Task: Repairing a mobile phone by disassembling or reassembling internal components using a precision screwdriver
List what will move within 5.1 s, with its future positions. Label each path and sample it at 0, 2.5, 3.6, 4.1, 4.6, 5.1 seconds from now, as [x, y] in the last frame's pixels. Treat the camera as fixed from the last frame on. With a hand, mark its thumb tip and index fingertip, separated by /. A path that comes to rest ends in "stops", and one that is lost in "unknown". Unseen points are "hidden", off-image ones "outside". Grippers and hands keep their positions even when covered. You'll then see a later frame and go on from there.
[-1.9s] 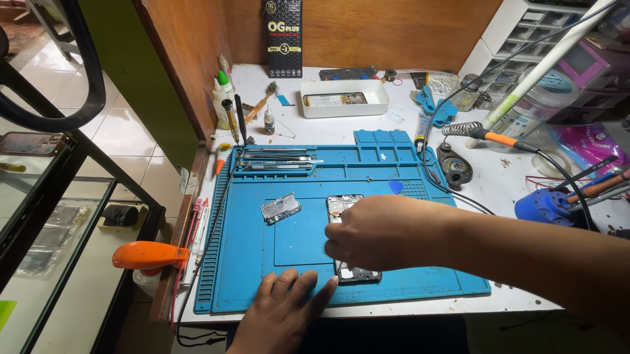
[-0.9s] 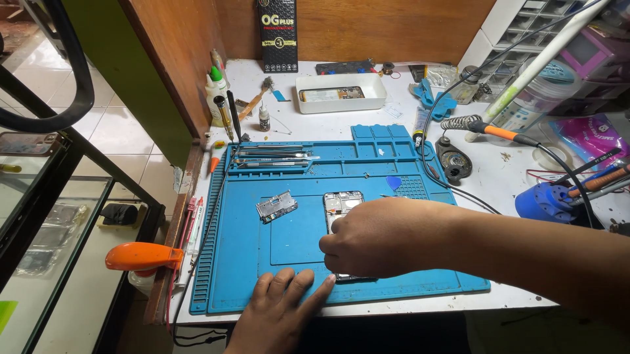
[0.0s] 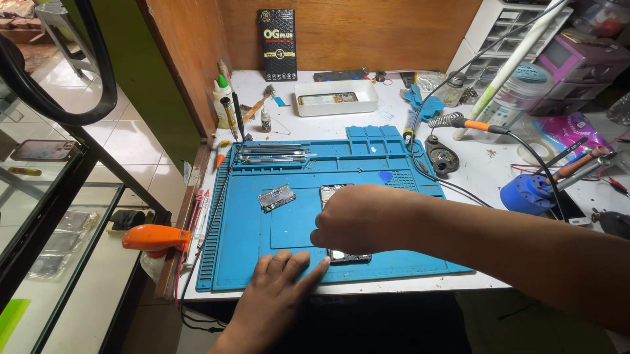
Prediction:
green precision screwdriver: hidden [355, 148] [350, 150] [352, 146] [363, 159] [384, 223]
right hand: [343, 235]/[337, 238] [354, 148]/[353, 146] [350, 150]/[348, 148] [353, 147]/[351, 144] [363, 161]/[364, 159] [387, 226]/[384, 223]

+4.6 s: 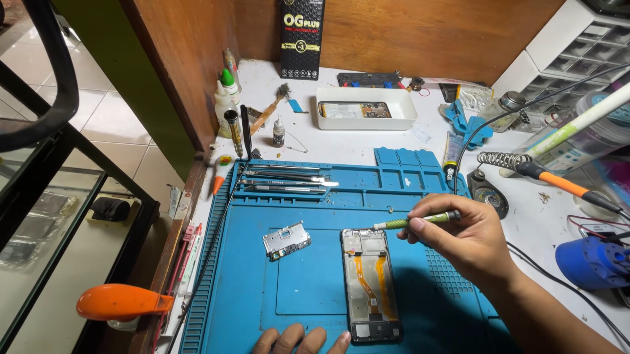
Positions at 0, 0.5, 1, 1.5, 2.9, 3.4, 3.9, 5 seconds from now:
green precision screwdriver: [411, 222] [433, 313] [417, 339] [422, 337] [418, 334] [417, 335] [418, 337] [419, 346]
left hand: [346, 342]/[324, 343] outside/[349, 339] outside/[348, 336] outside/[348, 337] outside/[347, 336] outside/[347, 337] outside/[346, 337] outside/[350, 326]
right hand: [413, 226]/[413, 222] [437, 318]/[433, 314] [422, 346]/[418, 338] [425, 343]/[423, 337] [422, 338]/[418, 332] [420, 341]/[417, 335] [423, 343]/[419, 337] outside/[422, 349]

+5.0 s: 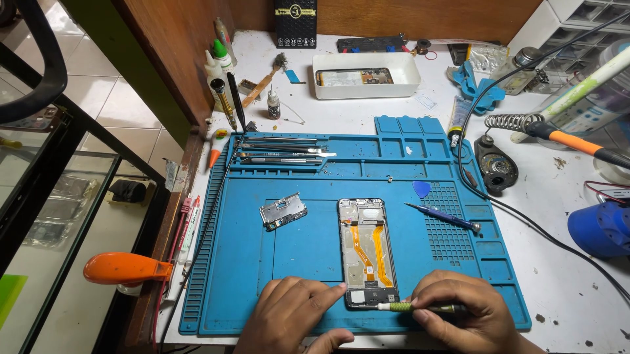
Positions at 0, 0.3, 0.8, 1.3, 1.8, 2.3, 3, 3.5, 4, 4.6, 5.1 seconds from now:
left hand: [352, 336]/[343, 288] [352, 312]/[359, 282] [351, 312]/[348, 282] [353, 312]/[349, 283] [339, 309]/[337, 271] [327, 302]/[334, 282] [311, 298]/[317, 283] stops

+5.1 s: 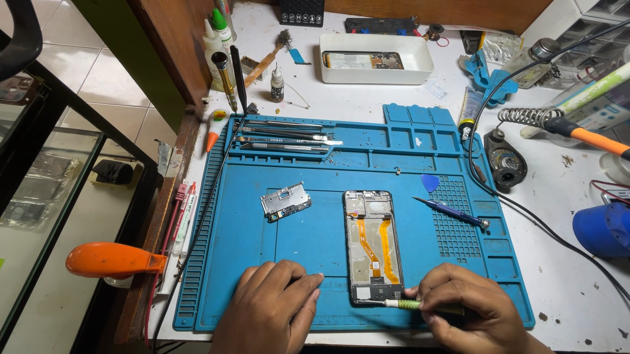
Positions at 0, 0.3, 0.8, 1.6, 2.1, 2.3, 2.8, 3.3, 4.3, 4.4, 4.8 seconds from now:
green precision screwdriver: [413, 305] [467, 289] [401, 284] [401, 284] [397, 283] [398, 283] [396, 282] [399, 282] [422, 270] [414, 279] [398, 278]
left hand: [315, 294]/[321, 279] [315, 294]/[322, 279] [316, 301]/[337, 285] [341, 266]/[353, 256] [336, 265]/[357, 255] [336, 265]/[356, 256] [336, 265]/[354, 256] [346, 310]/[356, 308] [340, 291]/[361, 286] [340, 266]/[354, 259] [354, 236]/[357, 228]
right hand: [427, 317]/[421, 312] [474, 303]/[469, 290] [404, 291]/[393, 284] [409, 286]/[405, 279] [401, 287]/[400, 280] [401, 288]/[400, 280] [401, 287]/[399, 278] [402, 287]/[400, 280] [433, 271]/[429, 261] [422, 283]/[418, 272] [400, 282]/[399, 273]

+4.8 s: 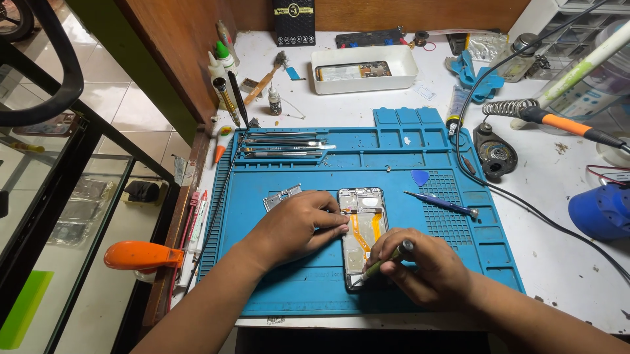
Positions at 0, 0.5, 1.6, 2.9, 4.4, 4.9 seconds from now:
right hand: [384, 267]/[384, 259] [382, 267]/[382, 261] [380, 269]/[382, 265] [357, 283]/[375, 283] [371, 279]/[375, 287] [374, 275]/[374, 285]

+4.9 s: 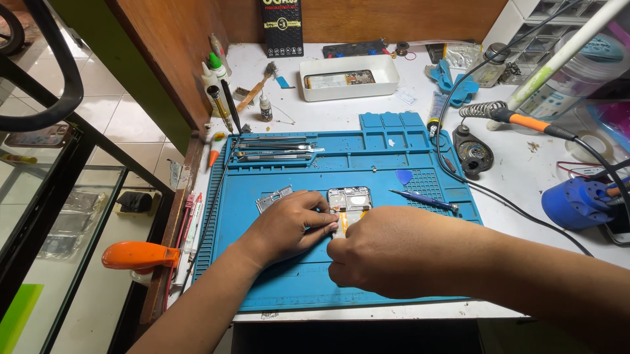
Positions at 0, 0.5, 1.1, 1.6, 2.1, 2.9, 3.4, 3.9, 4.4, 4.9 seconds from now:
green precision screwdriver: hidden hidden hidden hidden hidden [444, 184] [393, 126] [378, 141] stops
opened phone frame with orange flex cables: [353, 236] [353, 236] [353, 236] [353, 236] [353, 236] [352, 237] [355, 235] [351, 223] stops
right hand: [363, 265]/[363, 274] [364, 266]/[361, 271] [364, 262]/[364, 273] [364, 265]/[365, 274] [365, 262]/[362, 272] [453, 196]/[443, 177] [403, 126]/[392, 121] [381, 137]/[379, 139] stops

